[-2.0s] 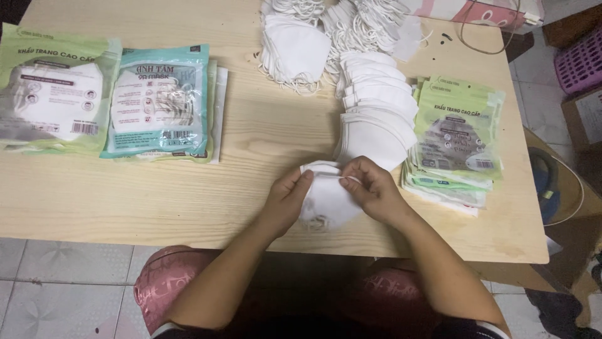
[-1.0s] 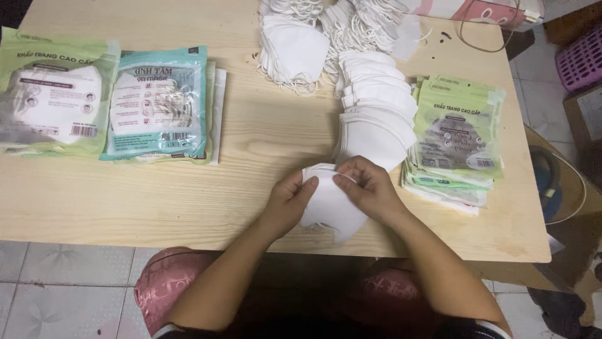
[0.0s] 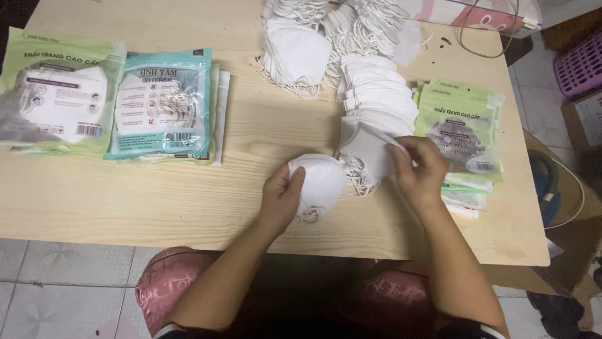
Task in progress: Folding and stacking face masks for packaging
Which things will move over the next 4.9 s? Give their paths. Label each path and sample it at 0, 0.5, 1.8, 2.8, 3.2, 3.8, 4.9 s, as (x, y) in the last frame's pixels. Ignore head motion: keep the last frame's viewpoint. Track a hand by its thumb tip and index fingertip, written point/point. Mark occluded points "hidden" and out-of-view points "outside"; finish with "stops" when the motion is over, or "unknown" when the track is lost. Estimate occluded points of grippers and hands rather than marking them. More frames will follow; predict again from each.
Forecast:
stack of white face masks: (317, 186) (318, 190) (328, 195) (328, 193) (328, 193) (325, 191) (330, 195)
white folded face mask: (373, 153) (346, 193) (335, 195) hidden hidden hidden hidden
white folded face mask: hidden (378, 141) (378, 141) (369, 145) (370, 147) (379, 145) (338, 194)
left hand: (298, 167)/(307, 162) (303, 170)/(312, 166) (309, 170)/(320, 168) (308, 173)/(314, 169) (308, 173)/(315, 170) (304, 170)/(313, 167) (313, 178)/(320, 173)
right hand: (391, 147)/(396, 142) (363, 174)/(368, 167) (342, 177)/(348, 170) (376, 155)/(384, 138) (386, 148)/(386, 138) (415, 141)/(418, 140) (350, 171)/(353, 166)

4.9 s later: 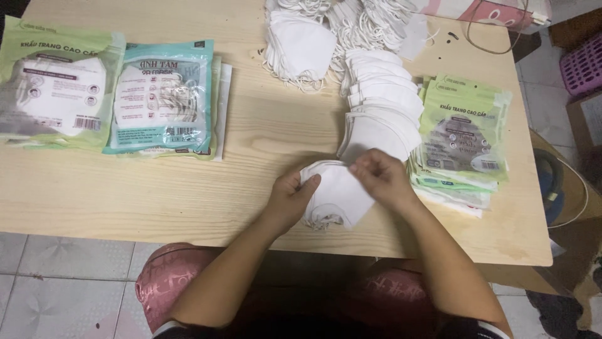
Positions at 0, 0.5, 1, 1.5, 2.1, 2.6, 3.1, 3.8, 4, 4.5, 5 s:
stack of white face masks: (332, 193) (334, 193) (335, 194) (330, 193) (332, 193) (333, 193) (328, 192) (325, 192) (311, 182) stops
white folded face mask: (380, 137) (372, 144) (373, 146) (392, 142) (339, 190) hidden hidden hidden hidden hidden hidden
white folded face mask: hidden hidden hidden hidden (381, 139) (374, 142) (381, 144) (332, 187) hidden hidden hidden
left hand: (316, 176)/(322, 170) (315, 177)/(321, 168) (315, 177)/(322, 169) (312, 175)/(316, 166) (314, 171)/(319, 165) (310, 174)/(315, 167) (306, 172)/(309, 166) (316, 175)/(310, 158) (293, 162)/(273, 139) (284, 156)/(292, 157) (270, 157)/(293, 159)
right hand: (353, 169)/(356, 164) (381, 151)/(393, 134) (383, 151)/(391, 139) (426, 136)/(430, 132) (353, 173)/(351, 168) (378, 153)/(390, 137) (391, 148)/(398, 142) (335, 188)/(337, 158) (352, 180)/(342, 155) (329, 185)/(329, 164) (310, 199)/(320, 169)

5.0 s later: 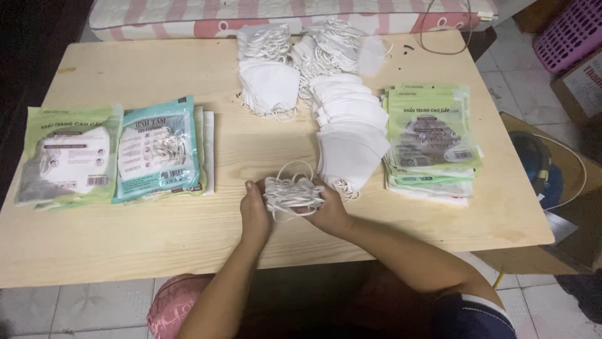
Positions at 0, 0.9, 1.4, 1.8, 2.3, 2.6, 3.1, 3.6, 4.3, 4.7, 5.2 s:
stack of white face masks: (293, 196) (296, 203) (299, 203) (303, 187) (283, 226) (289, 225) (290, 224) (291, 225) (293, 224) (294, 224) (298, 227)
left hand: (248, 179)/(273, 179) (259, 154)/(278, 163) (293, 204)/(294, 196) (271, 185)/(268, 161) (265, 183)/(282, 188) (266, 183)/(283, 190) (269, 184)/(286, 190) (268, 191)/(283, 191) (271, 189)/(287, 195) (271, 188)/(288, 192) (275, 184)/(291, 193)
right hand: (292, 212)/(296, 183) (308, 203)/(303, 187) (318, 195)/(322, 158) (312, 194)/(319, 180) (291, 241)/(289, 217) (299, 235)/(294, 216) (307, 208)/(303, 175) (304, 216)/(293, 191) (306, 210)/(291, 199) (301, 220)/(294, 197) (301, 215)/(295, 206)

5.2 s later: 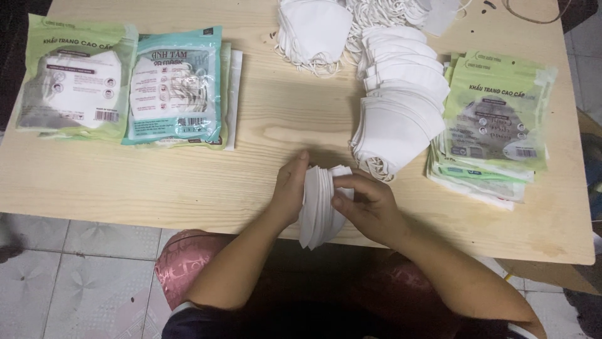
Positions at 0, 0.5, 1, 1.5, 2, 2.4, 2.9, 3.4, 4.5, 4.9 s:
stack of white face masks: (324, 204) (323, 205) (324, 205) (324, 205) (325, 205) (324, 204) (327, 194) (336, 163) (254, 120) (241, 114)
left hand: (303, 151)/(319, 163) (303, 153)/(319, 165) (302, 153)/(315, 172) (303, 150)/(314, 173) (301, 149)/(311, 173) (302, 151)/(314, 171) (309, 150)/(308, 141) (330, 178)/(331, 153) (258, 136)/(260, 116) (245, 131)/(247, 112)
right hand: (333, 196)/(328, 184) (331, 199)/(330, 183) (337, 197)/(328, 177) (337, 194)/(330, 173) (339, 193)/(336, 166) (331, 201)/(332, 175) (340, 187)/(343, 155) (366, 171)/(377, 146) (485, 173)/(471, 139) (478, 169)/(473, 165)

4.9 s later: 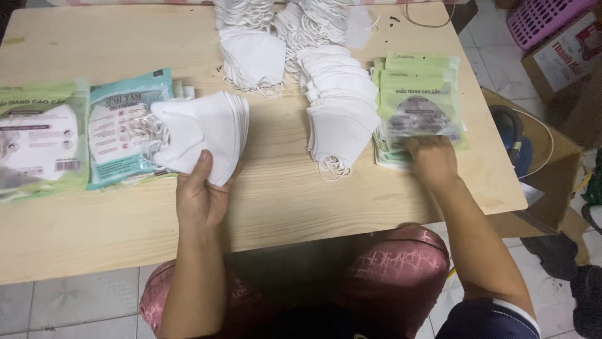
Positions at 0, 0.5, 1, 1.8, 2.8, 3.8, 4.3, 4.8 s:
stack of white face masks: (199, 137) (98, 168) (176, 177) (339, 186) (298, 193) (258, 214) (240, 221) (247, 217)
green mask pouch: (421, 105) (338, 191) (226, 215) (240, 189) (239, 202) (246, 208) (246, 216) (257, 211)
left hand: (206, 151)/(205, 134) (107, 187)/(85, 166) (170, 192)/(158, 169) (280, 209)/(264, 192) (261, 199)/(256, 186) (283, 210)/(278, 185) (288, 211)/(286, 190) (291, 249)/(281, 212)
right hand: (415, 150)/(411, 147) (319, 176)/(314, 150) (227, 195)/(227, 164) (339, 202)/(340, 187) (302, 206)/(298, 188) (289, 215)/(288, 224) (272, 209)/(272, 212) (287, 208)/(275, 202)

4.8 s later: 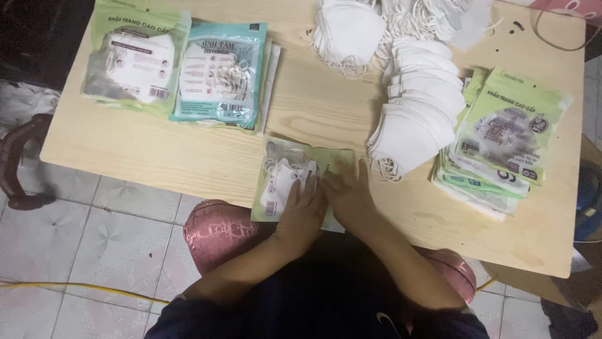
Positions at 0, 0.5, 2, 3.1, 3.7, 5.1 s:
stack of white face masks: (293, 185) (292, 183) (329, 179) (119, 51) stops
green mask pouch: (304, 184) (303, 181) (333, 162) (119, 38) (121, 49) (121, 49)
left hand: (323, 228)/(325, 193) (310, 220)/(324, 196) (285, 166)/(296, 179) (91, 75)/(91, 72) (77, 100)/(60, 119) (336, 149)/(341, 144)
right hand: (332, 192)/(323, 182) (337, 184)/(327, 172) (373, 170)/(365, 167) (203, 111)/(208, 97) (281, 158)/(277, 146) (404, 138)/(414, 139)

